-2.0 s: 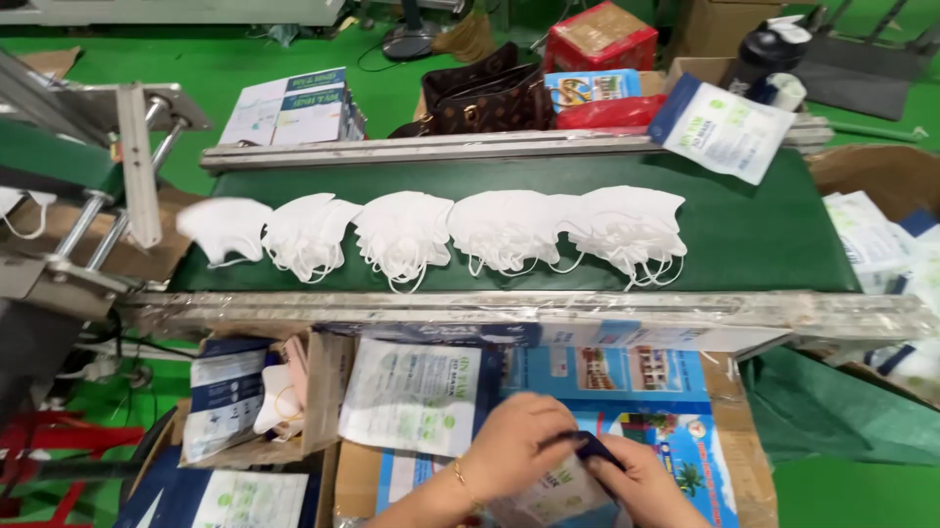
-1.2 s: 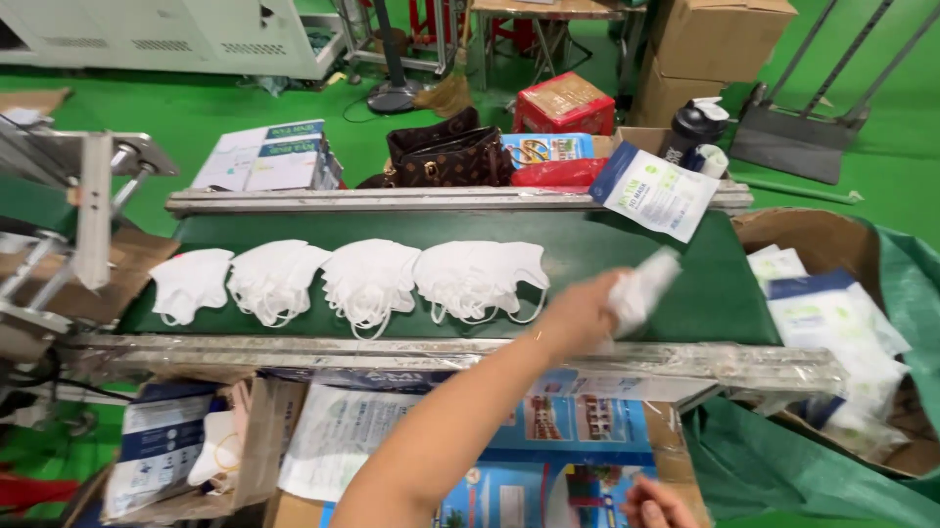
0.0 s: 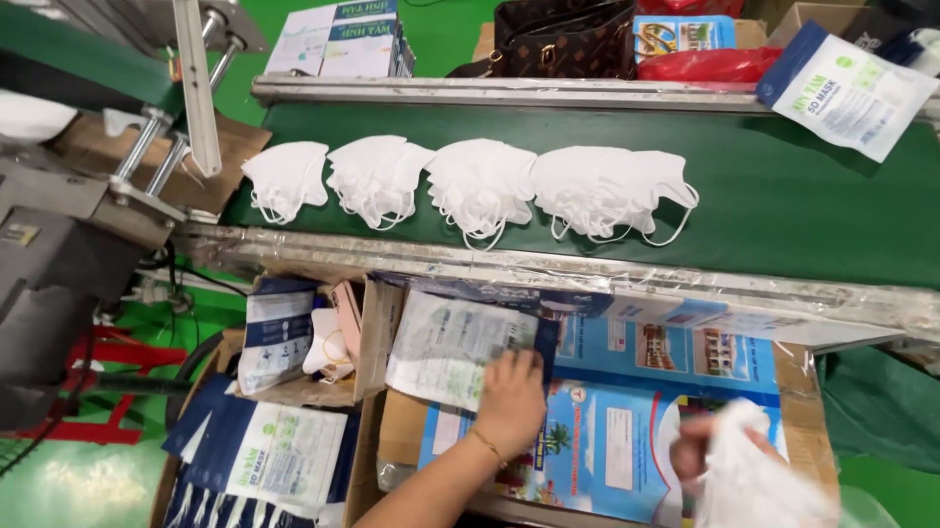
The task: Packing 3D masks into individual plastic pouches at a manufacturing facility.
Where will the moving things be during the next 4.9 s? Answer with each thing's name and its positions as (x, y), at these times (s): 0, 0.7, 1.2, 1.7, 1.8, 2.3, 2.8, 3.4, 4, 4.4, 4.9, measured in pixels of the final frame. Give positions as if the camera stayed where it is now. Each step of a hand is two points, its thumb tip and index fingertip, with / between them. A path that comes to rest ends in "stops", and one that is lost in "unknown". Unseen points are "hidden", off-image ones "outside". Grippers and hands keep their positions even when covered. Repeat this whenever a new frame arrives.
stack of white masks: (749, 477) (632, 412) (597, 435) (608, 446) (623, 446) hidden hidden hidden hidden hidden hidden
white and navy mask pouch: (470, 352) (507, 375) (546, 382) (568, 438) (581, 438) (594, 450) (588, 489) (863, 335) outside hidden hidden
stack of white masks: (607, 189) (607, 189) (607, 189) (607, 189) (607, 189) (607, 189) (607, 189) (607, 189) (779, 423) (606, 427) (589, 434)
left hand: (539, 392)/(534, 365) (551, 407)/(555, 383) (583, 432)/(571, 422) (586, 407)/(585, 383) (593, 414)/(593, 406) (606, 422)/(605, 416) (605, 443)/(599, 431) (654, 280)/(645, 230) (650, 404)/(725, 388) (576, 444)/(594, 423) (554, 421)/(567, 398)
right hand: (686, 419)/(673, 411) (650, 432)/(644, 397) (606, 440)/(614, 417) (595, 459)/(591, 441) (607, 448)/(604, 426) (590, 463)/(592, 453) (606, 469)/(612, 403) (818, 423)/(791, 394) (808, 426)/(827, 386) (700, 429)/(709, 372) (688, 422)/(685, 434)

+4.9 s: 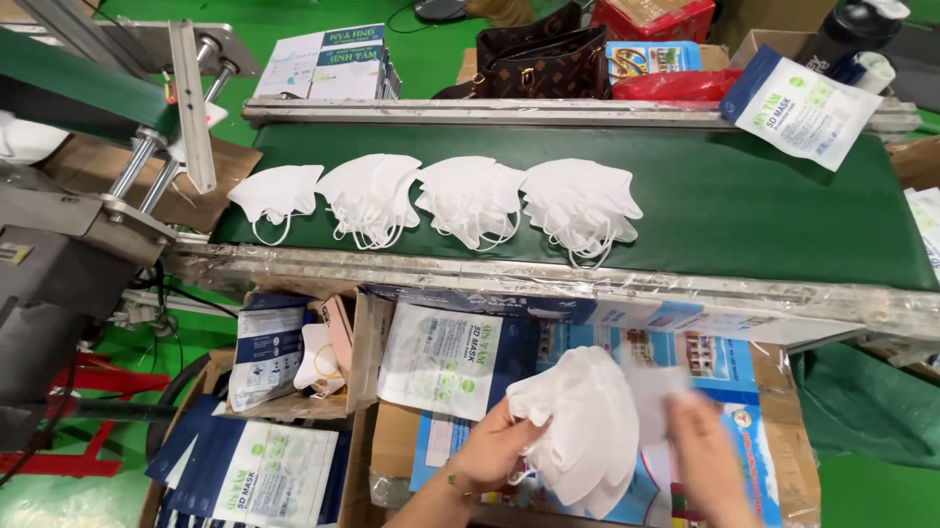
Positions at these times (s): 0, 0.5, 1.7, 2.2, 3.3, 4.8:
stack of white masks: (580, 428) (602, 401) (596, 394) (602, 403) hidden hidden
white and navy mask pouch: (455, 362) (455, 362) (457, 354) (524, 373) (563, 466) hidden
stack of white masks: (580, 204) (580, 204) (580, 204) (580, 204) (580, 204) (587, 419)
left hand: (545, 417)/(558, 395) (564, 433)/(553, 362) (500, 362)/(496, 350) (560, 410)/(549, 412) (587, 425)/(575, 421) (569, 429)/(582, 358)
right hand: (676, 413)/(674, 426) (622, 434)/(625, 404) (620, 429)/(604, 395) (594, 404)/(599, 390) (588, 438)/(586, 438) (570, 438)/(576, 403)

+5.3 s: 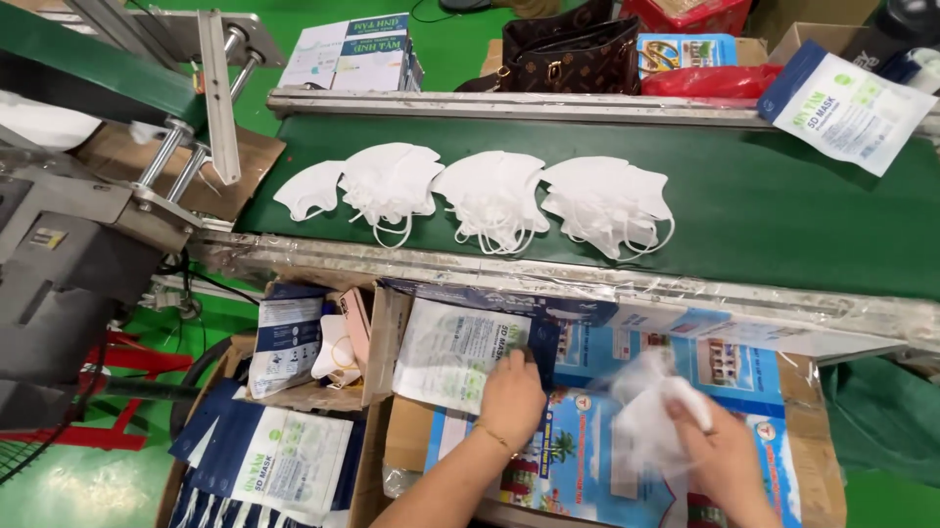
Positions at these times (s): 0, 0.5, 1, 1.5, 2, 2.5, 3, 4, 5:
stack of white masks: (656, 415) (574, 446) (618, 421) hidden hidden hidden hidden hidden hidden
white and navy mask pouch: (473, 356) (477, 355) (540, 384) (581, 447) (584, 473) (786, 313) outside stops
stack of white masks: (607, 204) (607, 204) (607, 204) (607, 204) (607, 204) (607, 204) (662, 209) (616, 437) (588, 426)
white and navy mask pouch: hidden hidden (478, 358) (478, 358) (478, 358) (478, 358) (478, 358) (478, 358) (533, 360)
left hand: (530, 380)/(528, 373) (538, 364)/(525, 366) (590, 426)/(581, 422) (571, 386)/(567, 390) (581, 427)/(584, 417) (592, 292)/(586, 262) (601, 240)/(606, 223) (583, 436)/(591, 381) (565, 415)/(548, 405)
right hand: (682, 425)/(675, 411) (591, 453)/(595, 433) (605, 426)/(595, 421) (599, 441)/(585, 421) (598, 451)/(596, 398) (786, 388)/(773, 369) (702, 408)/(690, 384) (622, 451)/(614, 427) (592, 431)/(597, 404)

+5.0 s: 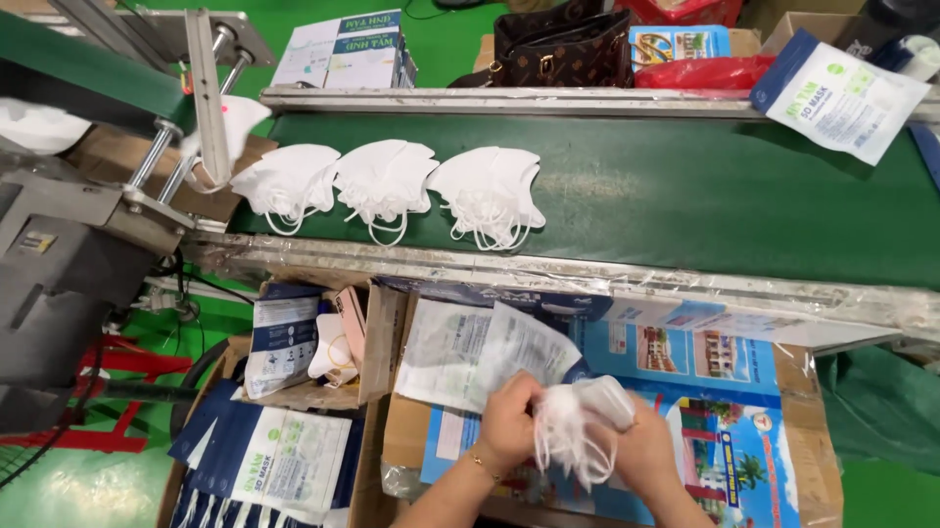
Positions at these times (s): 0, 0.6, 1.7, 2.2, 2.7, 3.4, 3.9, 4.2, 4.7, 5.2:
stack of white masks: (582, 422) (608, 410) hidden hidden hidden hidden hidden hidden hidden hidden
white and navy mask pouch: (526, 356) (557, 418) (576, 454) (843, 225) stops
stack of white masks: (486, 192) (486, 192) (486, 192) (602, 193) (649, 336) (606, 420) (644, 393) (619, 382) (560, 419) (603, 407)
white and navy mask pouch: (445, 355) (445, 355) (445, 355) (445, 355) (445, 355) (445, 355) (477, 355) (475, 356) (530, 359) (550, 422)
left hand: (562, 410)/(544, 401) (548, 378)/(554, 339) (577, 414)/(575, 401) (636, 240)/(618, 172) (610, 350)/(619, 319) (589, 432)/(618, 380) (529, 374)/(526, 368) (534, 377)/(530, 363) (558, 386)/(544, 388) (565, 390)/(554, 348)
right hand: (590, 425)/(594, 398) (596, 435)/(590, 410) (616, 434)/(620, 434) (603, 420)/(606, 409) (675, 363)/(681, 313) (589, 428)/(593, 398) (664, 420)/(664, 390) (641, 429)/(625, 380) (578, 420)/(580, 404) (594, 432)/(581, 414)

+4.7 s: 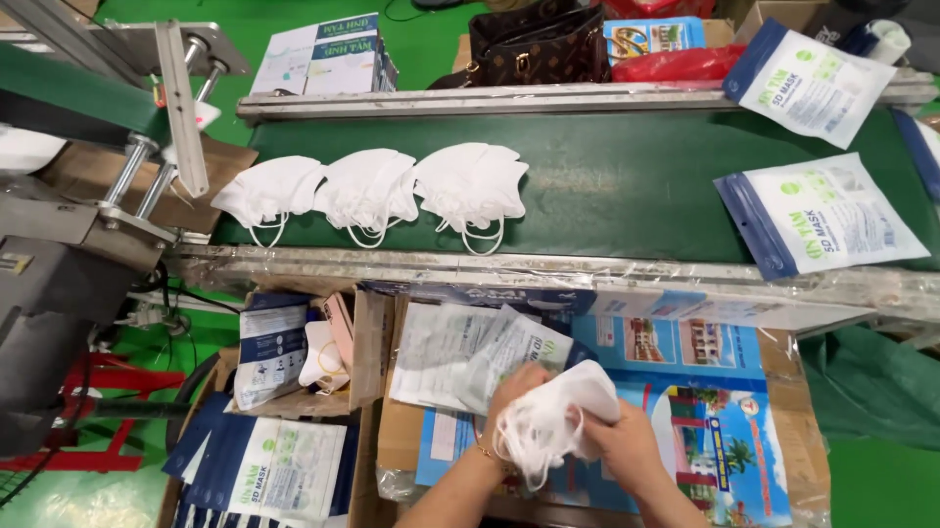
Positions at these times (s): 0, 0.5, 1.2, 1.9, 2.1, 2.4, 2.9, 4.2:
stack of white masks: (555, 419) (597, 406) hidden hidden hidden hidden hidden hidden
white and navy mask pouch: (521, 359) (544, 418) (552, 463) hidden hidden hidden hidden hidden
left hand: (553, 386)/(538, 389) (559, 390)/(546, 349) (572, 431)/(566, 422) (519, 514)/(546, 462) outside outside outside/(452, 493) (437, 386)/(436, 345)
right hand: (573, 419)/(574, 404) (589, 431)/(576, 414) (584, 435)/(584, 408) (637, 426)/(623, 421) (600, 491)/(587, 475) unknown

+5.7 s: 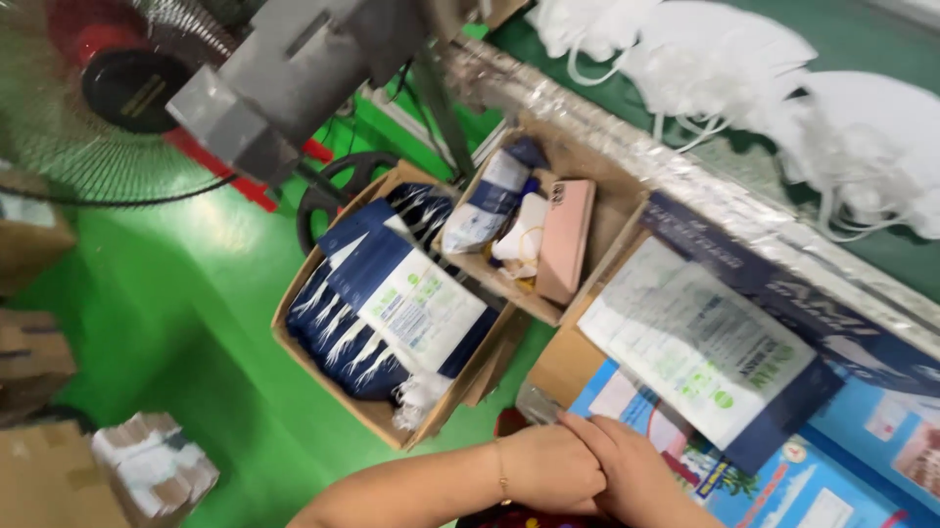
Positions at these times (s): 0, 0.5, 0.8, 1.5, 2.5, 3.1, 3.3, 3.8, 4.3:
white and navy mask pouch: (708, 352) (708, 352) (708, 352) (708, 352) (708, 352) (719, 372) (718, 379) (709, 378) (781, 413)
left hand: (594, 509)/(578, 491) outside/(793, 469) outside outside (819, 507)/(909, 490) (777, 454)/(783, 432) (788, 442)/(785, 428) (793, 436)/(772, 424) (828, 483)/(807, 474)
right hand: (582, 479)/(562, 415) (688, 467)/(692, 444) (750, 474)/(780, 463) (825, 523)/(825, 477) outside/(871, 525) outside outside outside (817, 514)/(827, 496)

